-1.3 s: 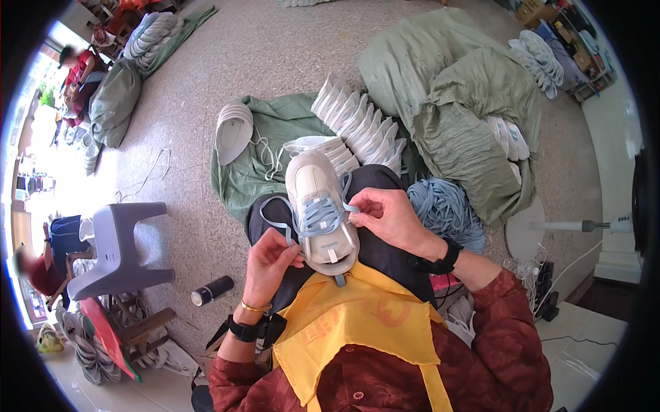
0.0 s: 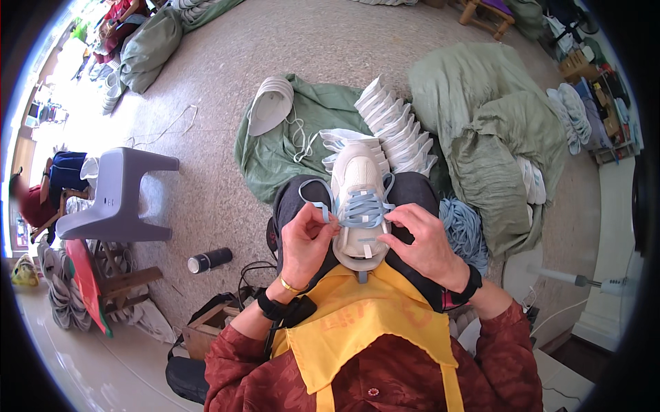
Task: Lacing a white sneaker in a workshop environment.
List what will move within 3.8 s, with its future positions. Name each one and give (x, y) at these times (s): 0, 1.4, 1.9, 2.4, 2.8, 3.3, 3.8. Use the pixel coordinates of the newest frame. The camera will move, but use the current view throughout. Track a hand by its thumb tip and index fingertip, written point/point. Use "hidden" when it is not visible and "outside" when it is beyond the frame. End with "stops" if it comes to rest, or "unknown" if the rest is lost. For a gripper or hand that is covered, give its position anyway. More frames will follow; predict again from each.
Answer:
left hand: (335, 221)/(326, 223) (340, 229)/(325, 227) (346, 240)/(337, 229) (338, 233)/(338, 225) (377, 254)/(377, 244) (314, 256)/(307, 259) (331, 231)/(327, 219)
right hand: (385, 236)/(391, 218) (394, 234)/(389, 222) (360, 236)/(360, 231) (363, 239)/(369, 235) (401, 289)/(408, 281) (449, 253)/(453, 257) (399, 224)/(397, 214)

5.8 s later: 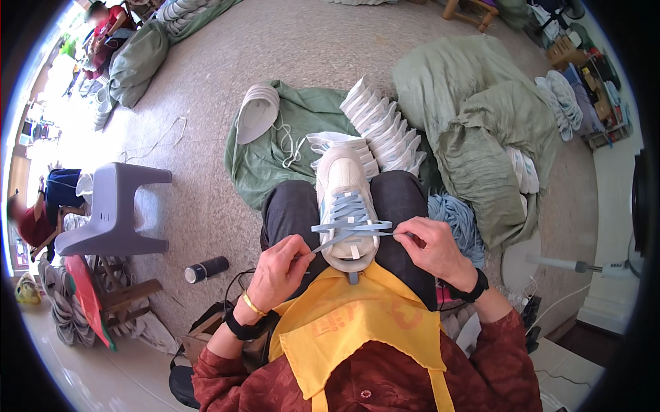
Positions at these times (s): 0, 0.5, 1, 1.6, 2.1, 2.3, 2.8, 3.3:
left hand: (309, 256)/(302, 255) (304, 257)/(298, 253) (275, 263)/(268, 265) (249, 264)/(243, 264) (244, 266)/(237, 265) (271, 219)/(264, 224) (321, 251)/(315, 253) (315, 243)/(309, 241)
right hand: (400, 236)/(401, 233) (405, 233)/(406, 230) (448, 231)/(447, 227) (454, 233)/(454, 229) (441, 245)/(442, 248) (415, 215)/(414, 220) (389, 227)/(387, 223) (379, 223)/(378, 220)

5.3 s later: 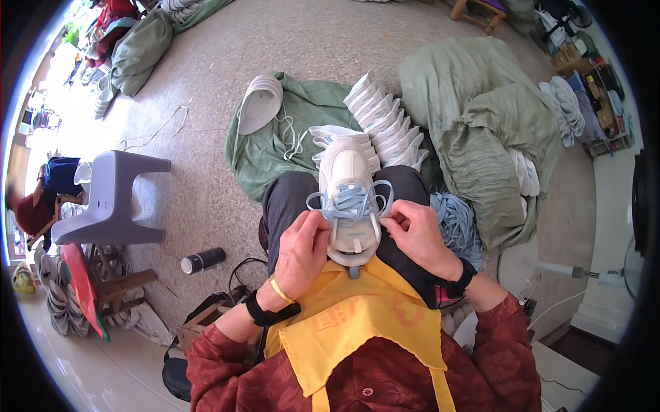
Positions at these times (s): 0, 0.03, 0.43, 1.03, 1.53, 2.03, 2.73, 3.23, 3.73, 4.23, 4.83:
left hand: (325, 230)/(323, 227) (325, 231)/(323, 227) (333, 238)/(324, 230) (327, 234)/(322, 228) (327, 233)/(319, 227) (326, 234)/(319, 227) (327, 219)/(310, 215) (315, 224)/(309, 220) (311, 229)/(309, 226) (309, 236)/(299, 232) (352, 265)/(345, 250)
right hand: (384, 220)/(392, 219) (384, 221)/(392, 220) (377, 234)/(384, 219) (375, 235)/(373, 232) (343, 239)/(346, 233) (373, 262)/(378, 259) (380, 217)/(385, 204) (390, 227)/(396, 224) (385, 240)/(388, 236) (375, 234)/(385, 224) (368, 209)/(376, 204)

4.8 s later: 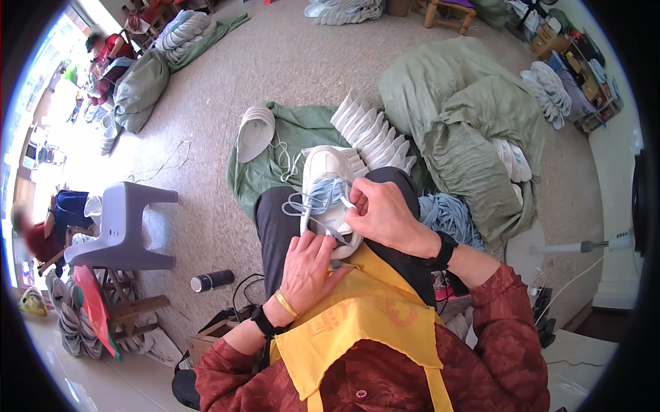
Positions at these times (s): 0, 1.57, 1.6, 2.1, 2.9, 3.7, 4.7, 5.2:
white sneaker upper stack with blue laces: (329, 203) (299, 178) (300, 175) (303, 131) (323, 146) (320, 146) (320, 140) (320, 140)
white unlaced sneaker upper stack: (255, 133) (255, 133) (255, 133) (255, 133) (255, 133) (253, 128) (250, 132) (224, 147)
left hand: (344, 263)/(334, 248) (296, 217)/(285, 206) (295, 213)/(284, 203) (290, 167)/(279, 157) (266, 190)/(263, 192) (262, 136)/(255, 147) (232, 130)/(242, 132) (196, 159)/(208, 151)
right hand: (350, 207)/(357, 202) (354, 189)/(351, 186) (345, 185)/(342, 181) (301, 134)/(300, 120) (344, 160)/(334, 154) (330, 161)/(328, 153) (331, 149)/(331, 141) (257, 139)/(248, 124)

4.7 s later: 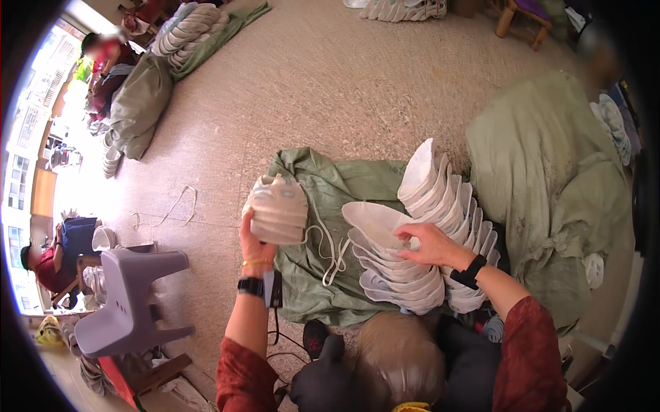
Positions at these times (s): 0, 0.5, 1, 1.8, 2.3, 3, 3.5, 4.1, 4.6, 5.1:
white unlaced sneaker upper stack: (276, 209) (236, 334) (219, 359) (213, 364) (190, 377) outside outside outside outside outside
white string: (330, 253) (319, 283) (319, 242) (247, 289) (249, 304) (267, 314) stops
left hand: (248, 208)/(264, 200) (195, 337)/(211, 303) (200, 357)/(207, 335) (197, 364)/(204, 345) (176, 382)/(178, 360) outside/(234, 381) outside outside outside outside
right hand: (400, 256)/(398, 236) (291, 315)/(271, 278) (371, 324)/(352, 328) unknown

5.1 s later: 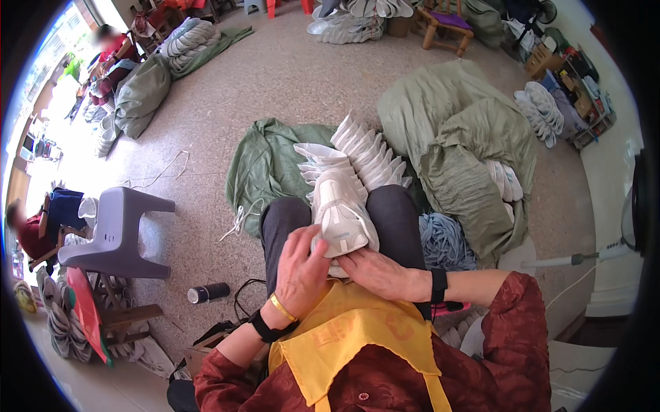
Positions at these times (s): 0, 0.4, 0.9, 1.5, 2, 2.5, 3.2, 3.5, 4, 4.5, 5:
light blue shoelace: hidden hidden hidden hidden hidden (443, 224) (419, 204) (387, 216) (391, 215) (388, 206) (345, 222)
left hand: (325, 259)/(326, 243) (334, 268)/(341, 259) (334, 272)/(348, 257) (327, 265)/(326, 257) (328, 257)/(320, 251) (329, 254)/(321, 248) (364, 217)/(359, 231) (336, 212)/(329, 235) (279, 194)/(295, 209) (322, 214)/(323, 224) (340, 223)/(335, 227)
right hand: (353, 271)/(339, 257) (360, 282)/(346, 270) (379, 257)/(377, 240) (419, 237)/(417, 233) (438, 223)/(441, 218) (444, 222)/(447, 223) (370, 239)/(367, 231) (439, 202)/(438, 204) (497, 219)/(495, 222) (473, 194)/(474, 190) (353, 222)/(348, 220)

